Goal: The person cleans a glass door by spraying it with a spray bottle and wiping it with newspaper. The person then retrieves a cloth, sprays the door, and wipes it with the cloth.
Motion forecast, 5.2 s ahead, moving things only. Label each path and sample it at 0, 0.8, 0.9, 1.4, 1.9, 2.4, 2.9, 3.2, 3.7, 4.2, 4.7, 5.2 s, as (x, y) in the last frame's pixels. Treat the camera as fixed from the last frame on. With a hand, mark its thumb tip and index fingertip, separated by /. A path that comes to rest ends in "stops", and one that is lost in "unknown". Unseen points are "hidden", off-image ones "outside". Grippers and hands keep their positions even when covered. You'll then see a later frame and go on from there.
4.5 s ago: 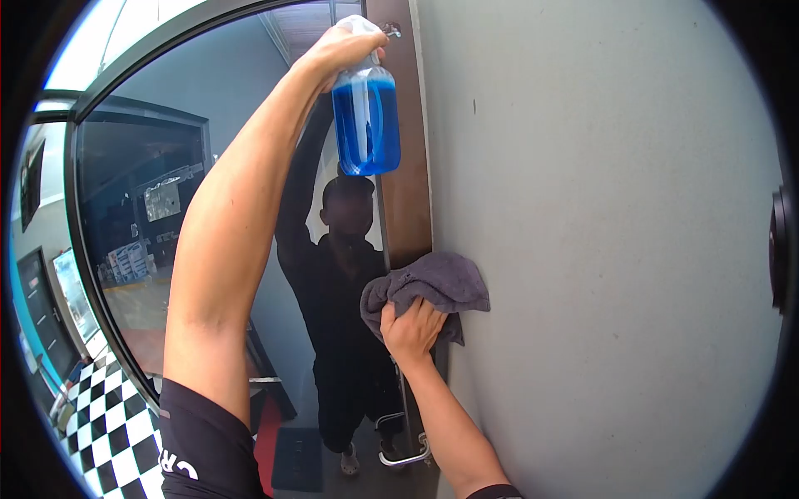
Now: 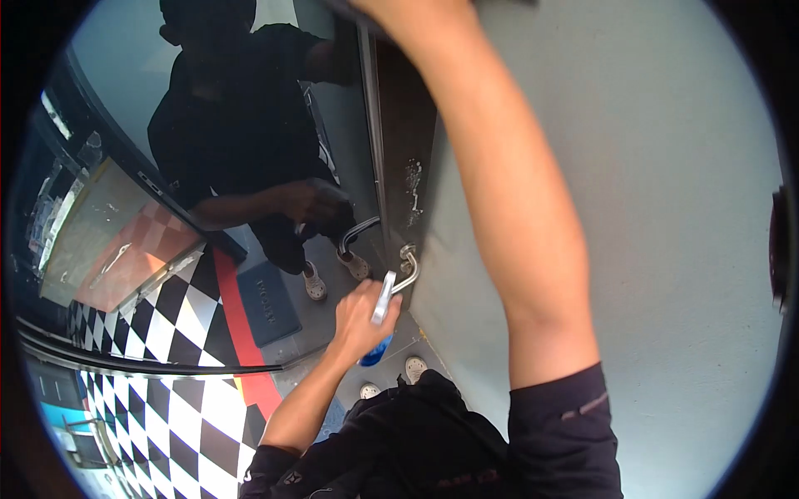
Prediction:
spray bottle of blue cleaner: (378, 332) (319, 406) (318, 410) (304, 431) (305, 417) (334, 386) (392, 308) (392, 293) (394, 297) (366, 354) (369, 367) (368, 374)
purple-gray cloth: hidden (411, 138) (403, 228) (431, 103) (417, 126) (469, 277) (445, 360) (437, 338) (430, 310) (406, 274) (399, 276) (399, 283)
left hand: (391, 309)/(380, 309) (327, 385)/(321, 384) (327, 390)/(321, 389) (311, 402)/(306, 401) (312, 395)/(306, 394) (347, 381)/(340, 379) (400, 299)/(397, 296) (402, 282)/(401, 278) (400, 292)/(395, 293) (371, 344)/(369, 344) (373, 357)/(371, 356) (374, 365)/(370, 362)
right hand: outside (365, 149)/(408, 135) (371, 224)/(391, 213) (384, 125)/(438, 100) (393, 142)/(439, 120) (478, 290)/(476, 287) (452, 361)/(451, 359) (437, 348)/(436, 346) (425, 323)/(424, 319) (389, 283)/(394, 274) (380, 281)/(391, 275) (381, 280)/(395, 279)

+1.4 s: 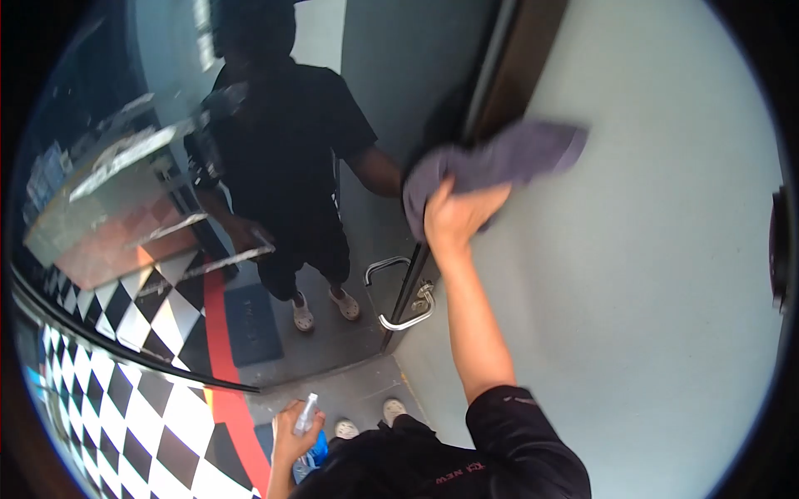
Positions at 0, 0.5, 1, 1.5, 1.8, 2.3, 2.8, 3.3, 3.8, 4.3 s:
spray bottle of blue cleaner: (310, 444) (311, 431) (343, 404) (396, 342) (396, 328) (392, 335) (355, 387) (355, 400) (353, 406) (358, 410)
purple-gray cloth: (484, 167) (464, 182) (481, 314) (438, 396) (429, 376) (424, 351) (406, 315) (404, 314) (404, 320) (404, 330)
left hand: (321, 416)/(314, 415) (321, 410)/(315, 409) (356, 401)/(349, 398) (404, 334)/(402, 331) (407, 319)/(406, 316) (398, 330)/(394, 331) (361, 378)/(358, 378) (361, 391)/(358, 390) (360, 399)/(357, 395) (365, 402)/(362, 398)
right hand: (445, 177)/(491, 166) (441, 192)/(483, 181) (488, 325)/(485, 323) (446, 396)/(444, 396) (429, 386)/(427, 384) (417, 362)/(416, 358) (388, 321)/(394, 313) (385, 316)/(397, 312) (389, 315)/(402, 315) (383, 328)/(393, 330)

